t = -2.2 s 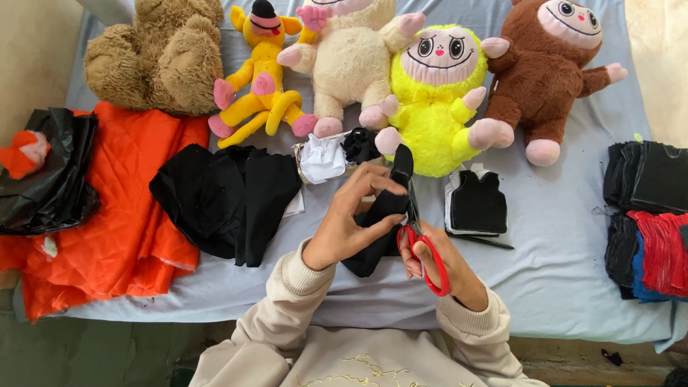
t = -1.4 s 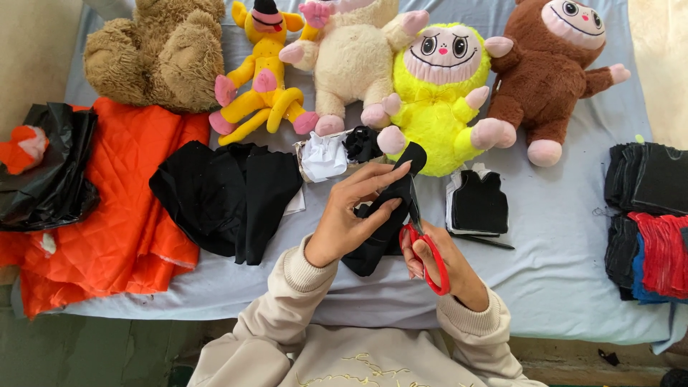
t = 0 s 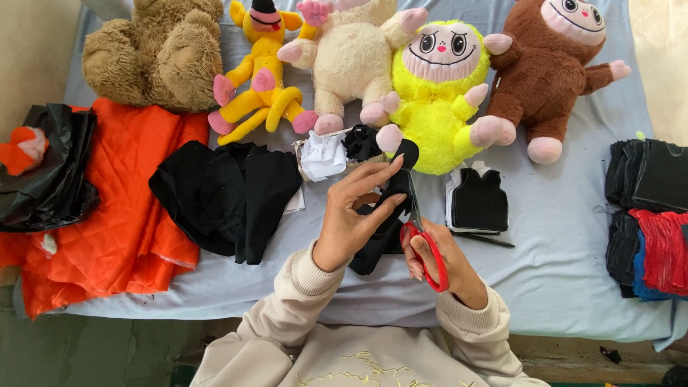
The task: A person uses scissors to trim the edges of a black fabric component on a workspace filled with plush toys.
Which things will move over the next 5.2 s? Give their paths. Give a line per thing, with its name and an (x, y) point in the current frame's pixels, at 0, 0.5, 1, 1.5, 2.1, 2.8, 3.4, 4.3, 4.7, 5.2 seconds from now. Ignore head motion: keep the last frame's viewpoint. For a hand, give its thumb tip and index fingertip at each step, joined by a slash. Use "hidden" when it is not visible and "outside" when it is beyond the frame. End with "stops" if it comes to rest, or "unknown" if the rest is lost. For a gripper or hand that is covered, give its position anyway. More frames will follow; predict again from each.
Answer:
red-handled scissors: (418, 227) (418, 226) (417, 226) (417, 231) (428, 234) (431, 233) (431, 233) (431, 231) (431, 230) (442, 222)
black fabric piece with chalk outline: (391, 196) (391, 195) (391, 194) (387, 190) (387, 210) stops
left hand: (403, 195)/(401, 154) (402, 194)/(400, 153) (403, 195)/(401, 154) (397, 193)/(396, 148) (390, 221)/(410, 170) (391, 208)/(412, 188) (394, 215)/(415, 190) (397, 212)/(417, 185) (398, 214)/(418, 187) (394, 207)/(410, 147)
right hand: (412, 237)/(402, 248) (412, 235)/(402, 248) (410, 234)/(400, 249) (413, 246)/(400, 248) (426, 252)/(424, 258) (424, 248)/(426, 255) (422, 248)/(423, 255) (425, 245)/(427, 254) (425, 244)/(427, 254) (432, 233)/(434, 240)

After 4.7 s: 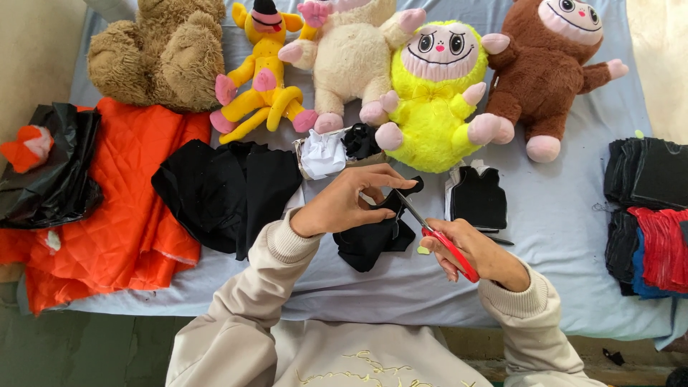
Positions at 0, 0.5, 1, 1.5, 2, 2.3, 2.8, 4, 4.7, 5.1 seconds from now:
red-handled scissors: (429, 228) (439, 221) (433, 203) (472, 192) (461, 194) (458, 197) (457, 205) (430, 225) stops
black fabric piece with chalk outline: (387, 205) (383, 206) (388, 221) (392, 223) (382, 197) (390, 190) (376, 183) (380, 166) stops
left hand: (395, 211)/(415, 184) (391, 204)/(406, 145) (408, 234)/(410, 145) (380, 229)/(371, 236) (370, 202)/(348, 167) (386, 203)/(386, 183) (395, 194)/(392, 169) (401, 188)/(396, 156) (407, 192)/(401, 154) (409, 189)/(404, 147)
right hand: (423, 242)/(425, 252) (429, 231)/(432, 238) (401, 229)/(413, 211) (426, 210)/(446, 202) (417, 209)/(433, 197) (415, 207)/(430, 196) (408, 215)/(424, 206) (430, 245)/(411, 244) (428, 239)/(411, 244) (427, 240)/(416, 243)

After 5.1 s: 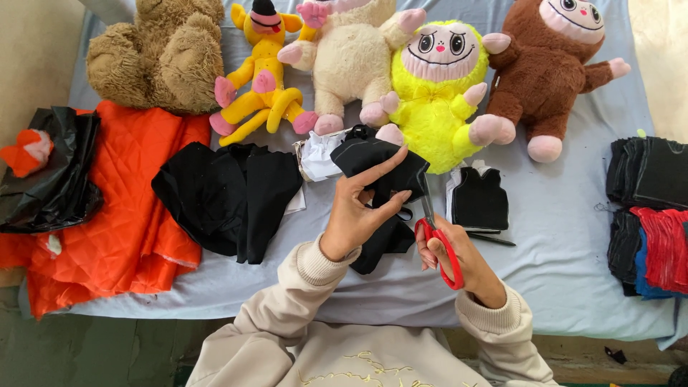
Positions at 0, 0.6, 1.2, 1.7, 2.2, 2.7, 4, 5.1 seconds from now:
left hand: (409, 192)/(404, 150) (408, 191)/(405, 148) (408, 190)/(404, 148) (408, 195)/(403, 153) (410, 200)/(406, 157) (410, 200)/(406, 157) (410, 200)/(407, 155) (418, 203)/(405, 153)

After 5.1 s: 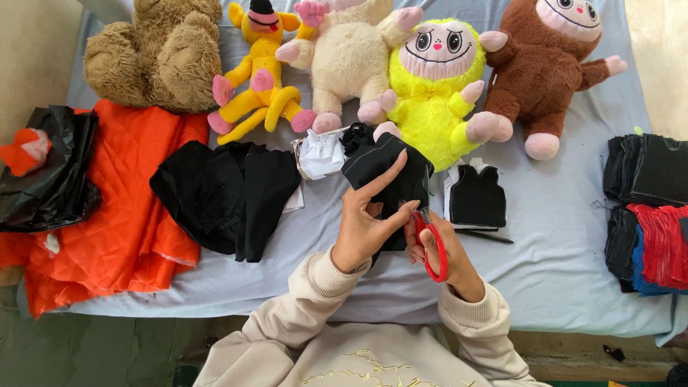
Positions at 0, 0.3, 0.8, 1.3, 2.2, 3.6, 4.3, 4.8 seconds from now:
left hand: (417, 200)/(403, 151) (417, 202)/(401, 153) (416, 201)/(393, 150) (417, 200)/(390, 150) (415, 198)/(388, 150) (406, 200)/(392, 170) (394, 191)/(395, 161) (392, 191)/(384, 156)
right hand: (424, 233)/(407, 242) (423, 234)/(403, 243) (418, 232)/(397, 237) (415, 227)/(395, 233) (410, 224)/(395, 234) (423, 228)/(396, 233) (412, 234)/(385, 236) (411, 233)/(385, 235)

